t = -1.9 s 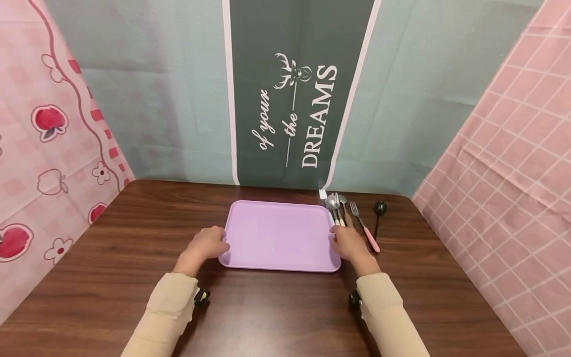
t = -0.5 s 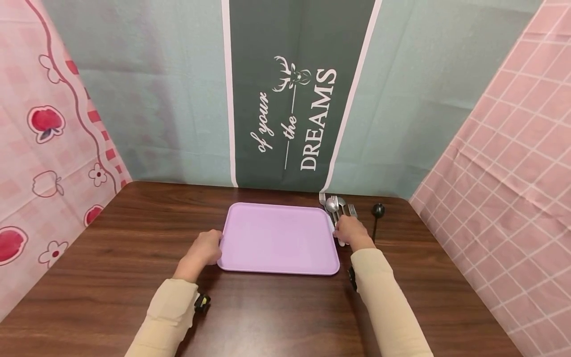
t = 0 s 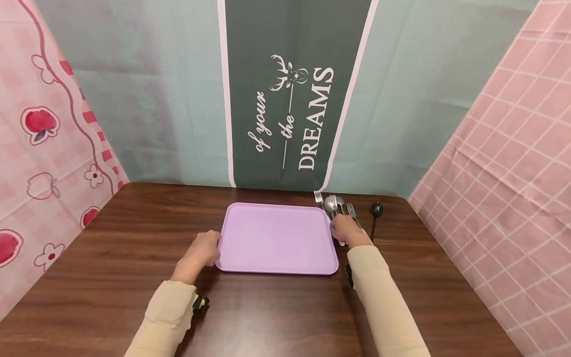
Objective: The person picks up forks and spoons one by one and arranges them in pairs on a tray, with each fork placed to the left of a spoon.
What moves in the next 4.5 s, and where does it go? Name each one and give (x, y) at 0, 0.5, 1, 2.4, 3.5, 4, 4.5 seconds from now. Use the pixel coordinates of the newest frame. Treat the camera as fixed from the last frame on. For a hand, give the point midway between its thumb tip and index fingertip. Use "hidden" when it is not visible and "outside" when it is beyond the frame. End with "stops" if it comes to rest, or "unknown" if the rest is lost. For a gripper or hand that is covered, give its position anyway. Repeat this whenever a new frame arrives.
fork with light blue handle: (326, 213) (326, 215) (326, 215) (327, 216) (329, 215) (317, 216) (303, 217)
right hand: (341, 234) (342, 232) (343, 233) (344, 234) (343, 232) (331, 233) (315, 234)

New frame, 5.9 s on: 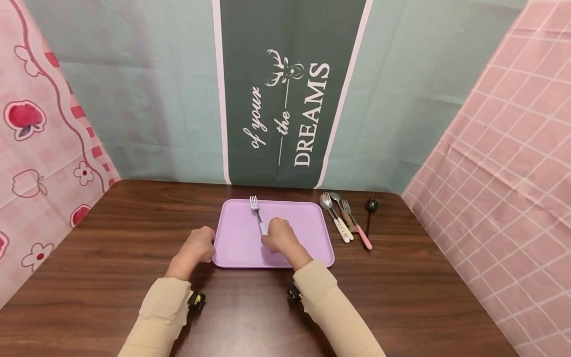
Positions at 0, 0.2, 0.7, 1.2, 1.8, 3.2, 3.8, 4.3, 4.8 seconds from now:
fork with light blue handle: (260, 221) (257, 223) (247, 227) (240, 229) (233, 234) (230, 233) (227, 233) (226, 235) (225, 239)
right hand: (273, 242) (268, 244) (259, 245) (249, 248) (239, 254) (231, 254) stops

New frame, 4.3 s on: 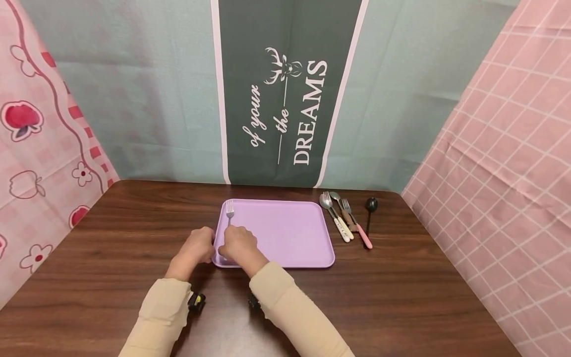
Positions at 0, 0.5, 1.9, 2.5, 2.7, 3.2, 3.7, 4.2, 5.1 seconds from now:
right hand: (229, 251) (231, 249) (289, 227) (312, 224) (317, 224) (334, 227) (346, 229) stops

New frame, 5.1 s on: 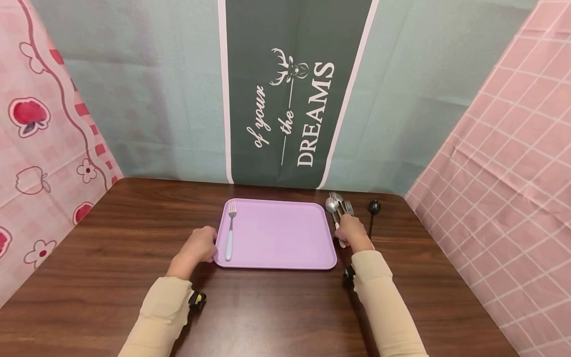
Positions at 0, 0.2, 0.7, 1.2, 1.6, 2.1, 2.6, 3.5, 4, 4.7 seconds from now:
spoon with white patterned handle: (336, 221) (337, 221) (338, 215) (333, 216) (324, 218) (310, 219) (299, 222) (275, 227) (265, 228) (258, 227)
right hand: (348, 234) (348, 233) (349, 227) (345, 227) (335, 230) (323, 230) (311, 234) (286, 240) (275, 241) (267, 239)

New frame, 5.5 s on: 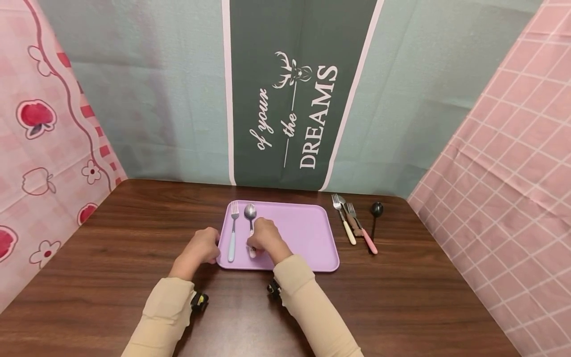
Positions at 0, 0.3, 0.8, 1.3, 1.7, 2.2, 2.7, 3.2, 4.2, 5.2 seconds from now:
right hand: (257, 243) (254, 243) (252, 246) (252, 244) (256, 245) (258, 247) (268, 244) (286, 238) (322, 234) (348, 234)

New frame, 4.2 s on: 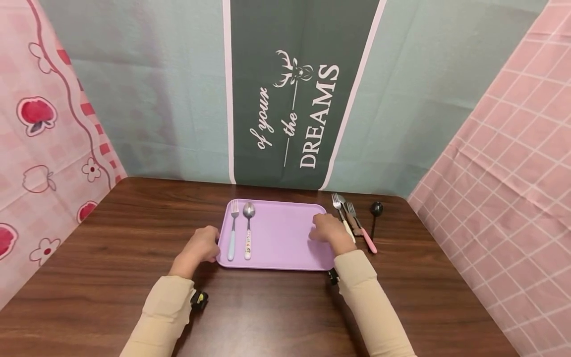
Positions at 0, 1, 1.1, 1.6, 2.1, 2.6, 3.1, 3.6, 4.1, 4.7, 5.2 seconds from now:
fork with cream handle: (344, 218) (344, 218) (344, 218) (343, 219) (343, 222) (344, 223) (343, 222) (344, 216) (342, 217) (323, 218) (306, 221)
right hand: (322, 234) (347, 233) (348, 233) (352, 235) (353, 236) (352, 237) (353, 235) (354, 232) (352, 233) (338, 237) (319, 236)

